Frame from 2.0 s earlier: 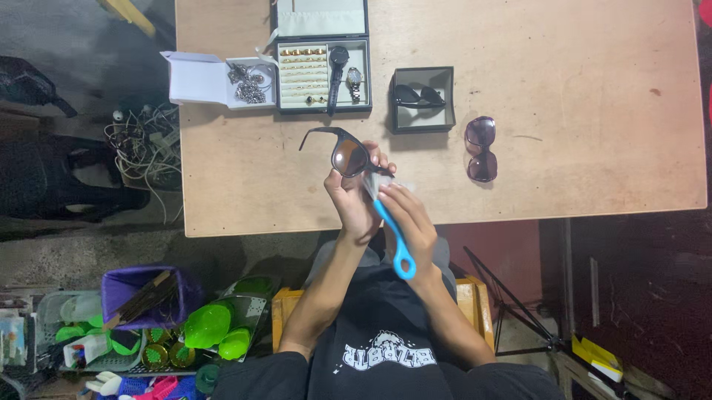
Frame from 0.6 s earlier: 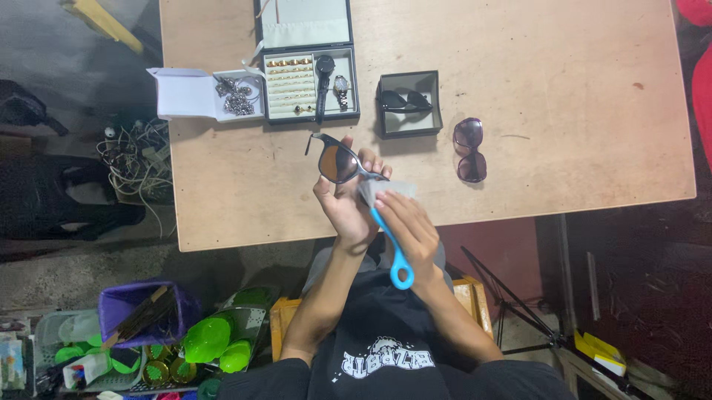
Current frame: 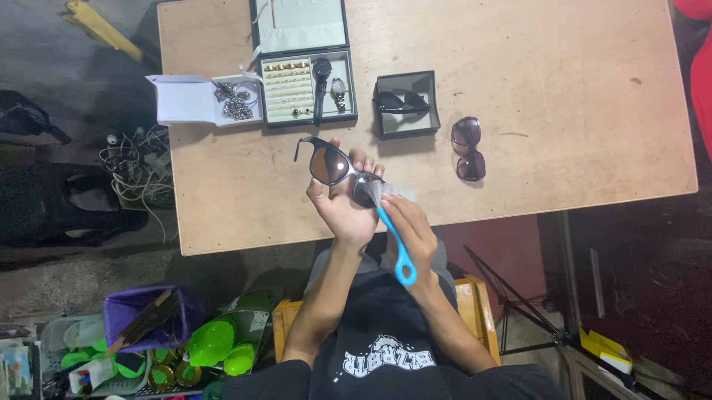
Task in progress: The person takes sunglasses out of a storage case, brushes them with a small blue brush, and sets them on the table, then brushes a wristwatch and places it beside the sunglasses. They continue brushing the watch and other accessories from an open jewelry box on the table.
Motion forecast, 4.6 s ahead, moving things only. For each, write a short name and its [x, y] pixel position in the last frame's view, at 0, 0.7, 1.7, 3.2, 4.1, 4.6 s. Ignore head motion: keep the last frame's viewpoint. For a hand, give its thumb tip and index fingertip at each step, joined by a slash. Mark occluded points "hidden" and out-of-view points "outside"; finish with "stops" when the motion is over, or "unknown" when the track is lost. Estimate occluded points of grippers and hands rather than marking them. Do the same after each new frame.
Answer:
brown-lens sunglasses: [349, 174] [354, 178] [359, 176] [373, 177] [352, 181] [353, 174]
small blue brush: [389, 227] [405, 230] [377, 231] [366, 222] [368, 228] [372, 240]
left hand: [310, 178]/[337, 142] [318, 180]/[344, 145] [340, 194]/[370, 160] [358, 187]/[385, 168] [339, 194]/[366, 168] [317, 183]/[342, 149]
right hand: [389, 215]/[387, 201] [398, 215]/[399, 200] [380, 219]/[379, 202] [363, 218]/[363, 190] [368, 222]/[362, 197] [361, 230]/[358, 209]

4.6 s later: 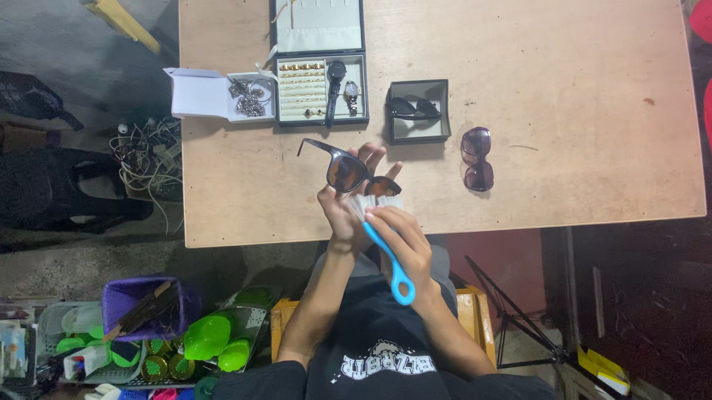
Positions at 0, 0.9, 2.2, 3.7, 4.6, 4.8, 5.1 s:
brown-lens sunglasses: [365, 178] [362, 179] [339, 187] [366, 207] [363, 200] [371, 188] [391, 194]
small blue brush: [382, 243] [389, 240] [386, 193] [392, 192] stops
left hand: [329, 185]/[355, 152] [330, 190]/[360, 159] [312, 187]/[337, 159] [341, 192]/[353, 166] [352, 181]/[357, 172] [361, 177]/[366, 169] [377, 175]/[386, 162]
right hand: [371, 233]/[370, 212] [385, 224]/[383, 206] [380, 199]/[389, 179] [379, 206]/[374, 188] [387, 190]/[378, 166] [376, 208]/[379, 174] [395, 209]/[399, 184]

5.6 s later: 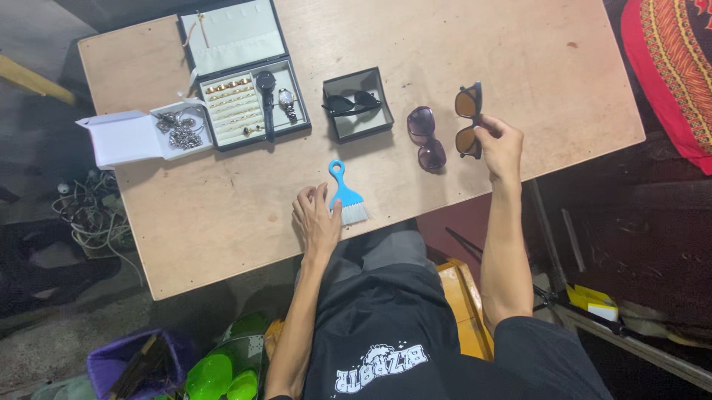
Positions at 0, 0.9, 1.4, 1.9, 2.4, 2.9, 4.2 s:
brown-lens sunglasses: [469, 121] [444, 133] stops
black sunglasses: [352, 103] [352, 103] [352, 103] [347, 106] [378, 111] [371, 190] [350, 210]
left hand: [339, 203]/[324, 185] [335, 205]/[329, 190] [333, 206]/[330, 191] [330, 209]/[327, 196] [331, 205]/[326, 188] [338, 202]/[333, 173] [348, 215]/[341, 185]
right hand: [475, 128]/[480, 114] [451, 135]/[453, 125] [380, 120]/[377, 102] [360, 119]/[355, 100] [375, 124]/[377, 102] [370, 197]/[375, 179] [346, 214]/[343, 202]

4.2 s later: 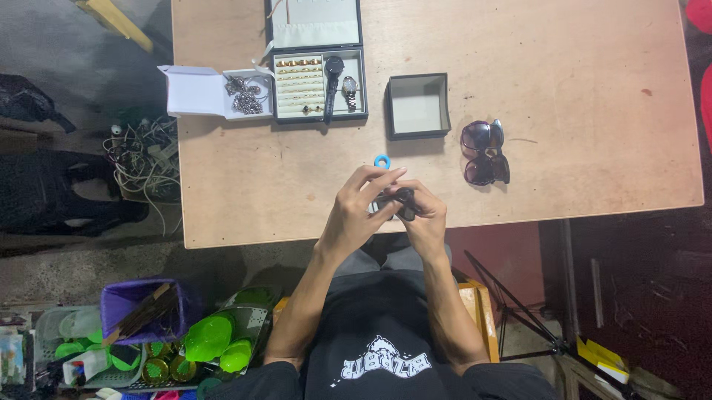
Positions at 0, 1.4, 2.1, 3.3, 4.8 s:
black sunglasses: [398, 201] [396, 197] [397, 196] [378, 181] [345, 173]
left hand: [397, 204]/[400, 173] [384, 193]/[375, 171] [349, 201]/[348, 195] [371, 203]/[346, 159] [327, 199]/[315, 164]
right hand: [390, 204]/[390, 192] [394, 196]/[394, 188] [399, 192]/[398, 187] [403, 199]/[397, 173] [380, 209]/[390, 194]

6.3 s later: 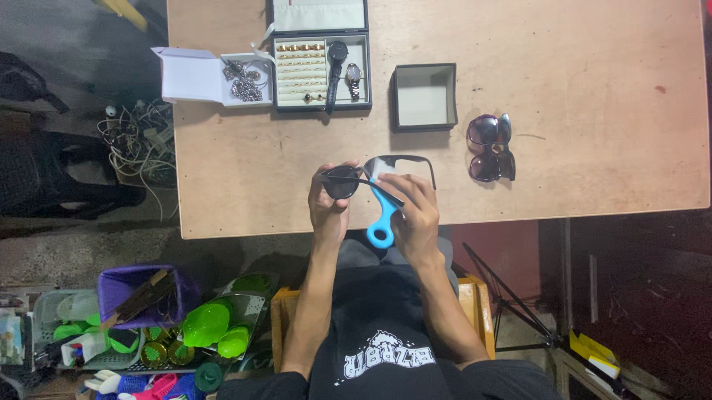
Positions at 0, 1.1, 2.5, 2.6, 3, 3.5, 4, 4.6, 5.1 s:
small blue brush: [385, 201] [390, 218] [477, 174] [475, 171] [455, 169] [441, 182] [464, 173] [471, 182] [478, 175]
black sunglasses: [363, 174] [377, 168] [425, 149] [423, 149] [424, 148] [406, 150] [403, 170] [401, 175] [413, 180]
left hand: [343, 203]/[333, 166] [372, 199]/[355, 163] [437, 194]/[447, 149] [430, 205]/[426, 170] [390, 187]/[384, 150] [399, 190]/[386, 132] [416, 204]/[409, 146] [406, 208]/[402, 153] [408, 212]/[410, 161]
right hand: [394, 210]/[383, 182] [382, 219]/[379, 199] [455, 163]/[450, 146] [461, 162]/[453, 146] [460, 154]/[451, 142] [448, 170]/[438, 160] [429, 167]/[442, 157] [433, 173]/[450, 161] [444, 165]/[460, 155]

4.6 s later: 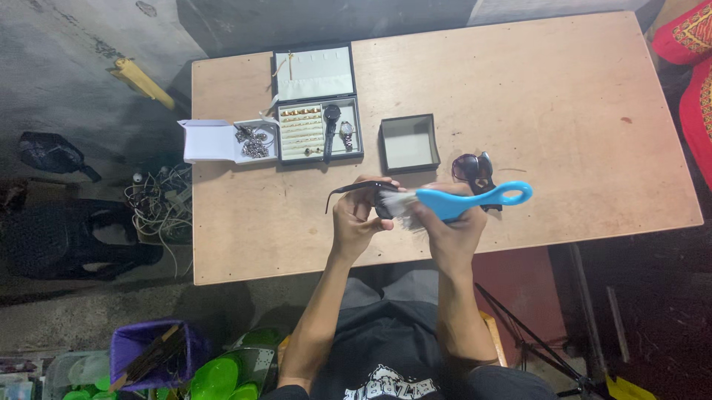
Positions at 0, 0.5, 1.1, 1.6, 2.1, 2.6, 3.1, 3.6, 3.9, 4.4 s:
small blue brush: [448, 203] [455, 197] [443, 212] [447, 205] [461, 200] [440, 214] [443, 210] [447, 210] [456, 223] [443, 232]
black sunglasses: [388, 201] [399, 205] [392, 207] [384, 201] [375, 201] [376, 201] [375, 202] [373, 200] [372, 200] [367, 200]
left hand: [393, 229]/[389, 183] [395, 232]/[396, 190] [390, 230]/[385, 184] [371, 234]/[370, 184] [357, 232]/[359, 183] [357, 232]/[360, 183] [358, 230]/[361, 184] [353, 229]/[358, 182] [352, 227]/[353, 181] [344, 226]/[346, 179]
right hand: [416, 198]/[429, 187] [425, 190]/[437, 181] [414, 206]/[431, 195] [420, 206]/[430, 193] [429, 199]/[438, 189] [411, 211]/[420, 201] [416, 204]/[426, 193] [417, 205]/[428, 193] [422, 215]/[435, 207] [416, 222]/[426, 213]

